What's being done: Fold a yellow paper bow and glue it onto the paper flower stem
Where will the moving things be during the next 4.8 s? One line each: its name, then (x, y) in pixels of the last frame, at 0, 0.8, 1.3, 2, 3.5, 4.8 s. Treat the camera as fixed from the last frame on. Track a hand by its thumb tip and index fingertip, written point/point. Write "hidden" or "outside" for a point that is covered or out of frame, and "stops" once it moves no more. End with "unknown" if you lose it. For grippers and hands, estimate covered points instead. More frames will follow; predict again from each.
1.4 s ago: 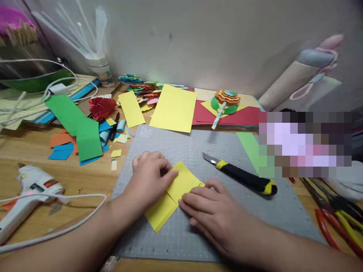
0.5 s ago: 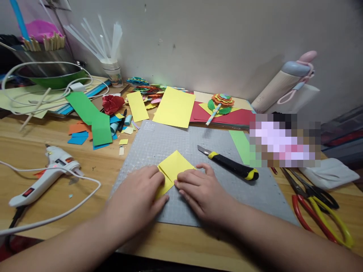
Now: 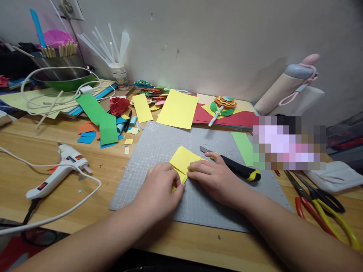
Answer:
left hand: (181, 184)/(178, 188) (175, 201)/(179, 199) (179, 194)/(181, 180) (175, 190)/(174, 195) (168, 186)/(165, 192) (157, 205)/(170, 193)
right hand: (195, 177)/(187, 178) (200, 182)/(193, 185) (202, 183)/(187, 181) (189, 191)/(189, 195) (186, 182)/(187, 188) (186, 182)/(187, 189)

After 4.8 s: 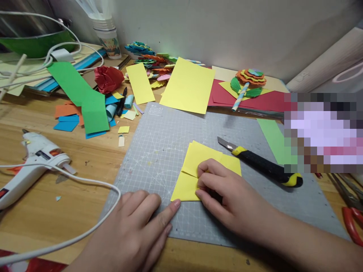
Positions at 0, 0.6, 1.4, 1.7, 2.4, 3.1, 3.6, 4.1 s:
folded yellow paper bow piece: (196, 168) (196, 167) (196, 168) (196, 168) (196, 168) (196, 168) (197, 167) (204, 169)
left hand: (164, 221)/(181, 203) (161, 218)/(178, 202) (161, 217)/(181, 201) (163, 221)/(186, 202) (162, 220)/(184, 202) (161, 218)/(176, 202) (176, 224)/(189, 199) (179, 223)/(195, 194)
right hand: (203, 188)/(205, 199) (201, 186)/(203, 197) (202, 185)/(207, 196) (201, 188)/(207, 199) (201, 186)/(207, 197) (202, 188)/(206, 196) (203, 188)/(206, 196) (208, 219)/(201, 215)

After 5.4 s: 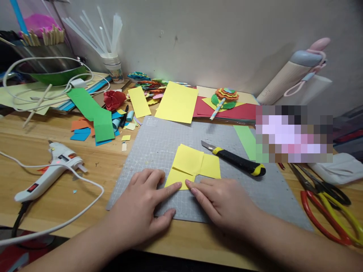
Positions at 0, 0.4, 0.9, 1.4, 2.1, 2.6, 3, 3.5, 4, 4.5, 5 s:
folded yellow paper bow piece: (191, 165) (191, 165) (190, 165) (193, 165) (171, 156) (170, 163) (172, 162) (171, 162) (172, 158) (173, 155) (173, 155)
left hand: (170, 208)/(183, 185) (184, 203)/(193, 191) (156, 202)/(170, 194) (178, 195)/(183, 186) (188, 182)/(188, 183) (183, 191)/(184, 194) (180, 183)/(179, 191) (179, 187)/(177, 195) (179, 178)/(178, 185) (178, 172)/(175, 180) (178, 172)/(177, 179)
right hand: (194, 191)/(187, 190) (193, 188)/(192, 197) (195, 190)/(188, 194) (198, 189)/(189, 189) (200, 184)/(202, 188) (204, 191)/(190, 181) (205, 179)/(197, 164) (206, 191)/(191, 185) (207, 186)/(191, 182) (208, 186)/(193, 181) (204, 192)/(192, 186)

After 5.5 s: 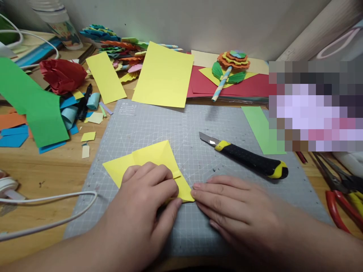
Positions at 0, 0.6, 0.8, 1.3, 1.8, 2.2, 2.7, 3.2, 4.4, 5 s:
left hand: (177, 196)/(175, 207) (177, 191)/(173, 202) (176, 192)/(172, 202) (175, 191)/(172, 202) (175, 191)/(173, 199) (176, 191)/(173, 199) (177, 191)/(173, 199) (176, 191)/(173, 199) (171, 189)/(171, 196) (173, 188)/(173, 195)
right hand: (215, 218)/(193, 210) (212, 226)/(191, 211) (207, 235)/(188, 211) (207, 227)/(191, 203) (204, 224)/(190, 203) (210, 224)/(192, 206) (208, 218)/(193, 202) (218, 229)/(196, 233) (209, 221)/(193, 223) (210, 224)/(196, 227)

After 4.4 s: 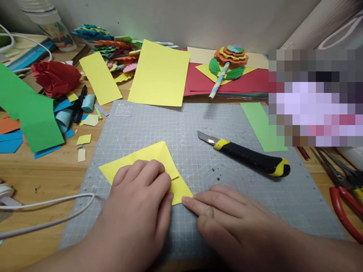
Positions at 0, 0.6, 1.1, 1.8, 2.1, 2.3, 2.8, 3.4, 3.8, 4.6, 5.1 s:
folded yellow paper bow piece: (159, 159) (158, 157) (159, 158) (160, 170) (154, 172) (154, 171) (154, 171) (154, 170) (154, 167) (151, 175) (150, 175)
left hand: (169, 191)/(169, 198) (171, 190)/(171, 197) (170, 188)/(170, 197) (156, 193)/(153, 192) (160, 201)/(154, 207) (160, 199)/(151, 208) (159, 197)/(154, 207) (158, 195)/(154, 207) (163, 199)/(159, 209) (167, 224)/(173, 217) (144, 231)/(154, 219)
right hand: (208, 224)/(192, 225) (209, 226)/(196, 230) (220, 230)/(200, 220) (211, 218)/(183, 203) (210, 220)/(182, 207) (209, 219)/(182, 206) (208, 216)/(186, 209) (202, 221)/(176, 216) (200, 216)/(174, 202) (203, 216)/(189, 217) (202, 215)/(173, 202)

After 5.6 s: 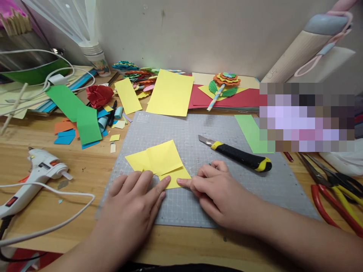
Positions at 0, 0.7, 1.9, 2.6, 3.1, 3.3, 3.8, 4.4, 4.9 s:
folded yellow paper bow piece: (162, 163) (162, 163) (191, 209) (188, 180) (170, 168) (171, 165) (173, 162) stops
left hand: (161, 194)/(170, 179) (153, 202)/(166, 187) (167, 191)/(180, 159) (173, 187)/(185, 178) (162, 156)/(154, 130) (167, 165)/(172, 168) (170, 180)/(176, 174) (169, 182)/(176, 178) (176, 182)/(173, 181)
right hand: (200, 195)/(177, 184) (208, 199)/(192, 190) (199, 190)/(188, 171) (207, 181)/(204, 167) (199, 198)/(185, 188) (198, 197)/(183, 188) (201, 196)/(184, 188) (200, 195)/(184, 187) (200, 179)/(197, 177)

